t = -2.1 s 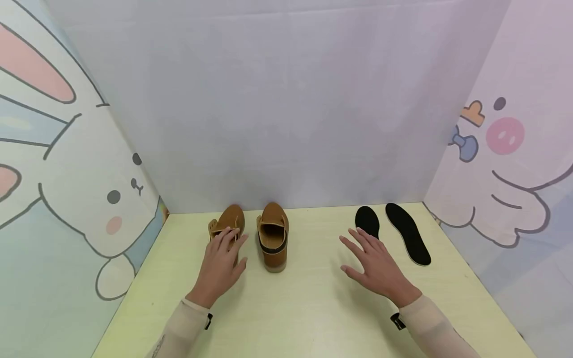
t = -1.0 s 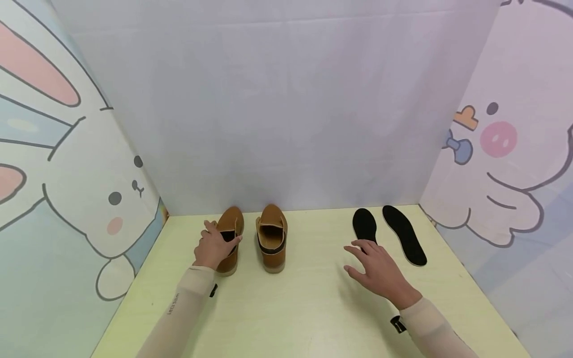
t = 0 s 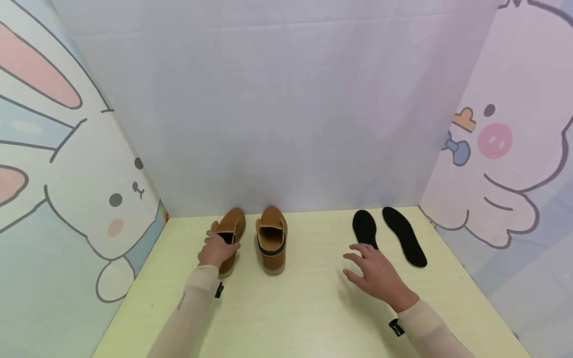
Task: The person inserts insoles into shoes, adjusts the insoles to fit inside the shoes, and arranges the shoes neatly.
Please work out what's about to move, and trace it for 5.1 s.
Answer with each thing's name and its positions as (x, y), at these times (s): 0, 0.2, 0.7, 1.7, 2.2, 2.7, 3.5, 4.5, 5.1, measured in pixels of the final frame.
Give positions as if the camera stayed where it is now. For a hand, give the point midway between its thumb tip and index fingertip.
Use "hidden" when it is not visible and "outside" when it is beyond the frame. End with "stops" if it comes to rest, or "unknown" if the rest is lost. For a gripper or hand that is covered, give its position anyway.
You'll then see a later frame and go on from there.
brown leather shoe: (228, 237) (228, 237) (227, 235) (231, 206) (262, 198) (301, 208) (322, 239) (321, 248) (324, 255)
left hand: (221, 242) (219, 242) (217, 242) (219, 212) (250, 207) (288, 214) (312, 246) (313, 251) (307, 256)

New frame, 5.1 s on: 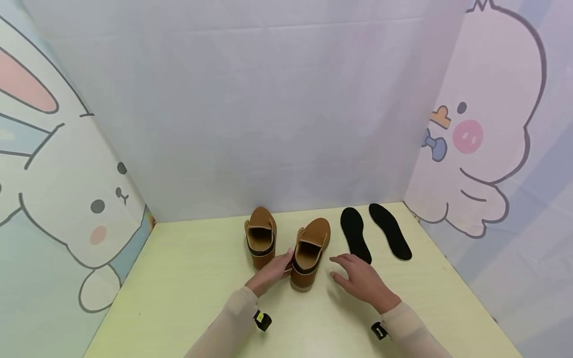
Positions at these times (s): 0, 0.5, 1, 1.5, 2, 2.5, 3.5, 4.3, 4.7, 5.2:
left hand: (295, 254) (310, 264) (299, 259) (297, 252) (311, 248) (316, 248) (315, 265) (318, 253) (319, 251) (319, 260)
right hand: (333, 270) (330, 265) (326, 263) (333, 258) (338, 251) (331, 240) (335, 243) stops

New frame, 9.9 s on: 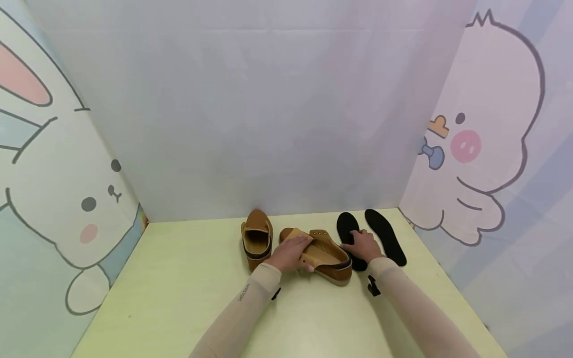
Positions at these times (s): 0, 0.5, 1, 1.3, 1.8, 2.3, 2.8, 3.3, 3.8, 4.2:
black insole with blue underside: (350, 237) (351, 239) (351, 238) (351, 238) (351, 238) (350, 239) (357, 229) (351, 239) (339, 248) (332, 249)
right hand: (349, 241) (357, 248) (354, 248) (354, 248) (353, 248) (356, 246) (359, 235) (355, 247) (347, 257) (339, 256)

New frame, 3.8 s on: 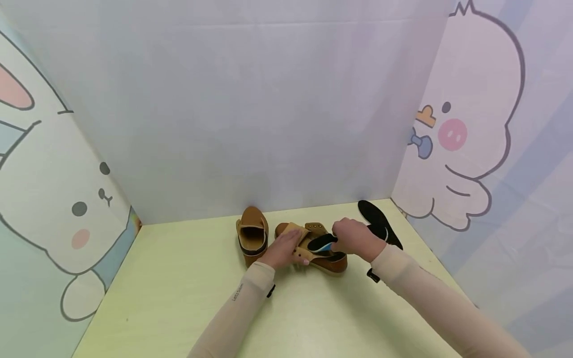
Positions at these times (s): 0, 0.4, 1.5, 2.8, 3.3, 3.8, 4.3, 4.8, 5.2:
black insole with blue underside: (332, 241) (326, 242) (315, 243) (307, 241) (306, 241) (305, 242) (305, 243) (306, 244) (338, 241)
right hand: (341, 249) (333, 248) (319, 249) (310, 249) (308, 249) (307, 249) stops

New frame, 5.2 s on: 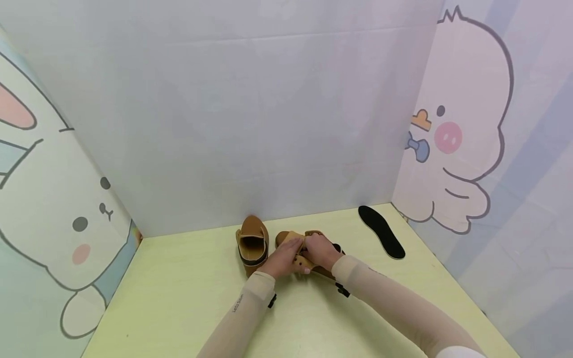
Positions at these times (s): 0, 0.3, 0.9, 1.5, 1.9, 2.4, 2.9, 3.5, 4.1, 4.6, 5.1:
black insole with blue underside: (337, 248) (336, 248) (337, 249) (308, 250) stops
right hand: (302, 256) (300, 256) (306, 261) (316, 266) (316, 268) (317, 268) (323, 269) stops

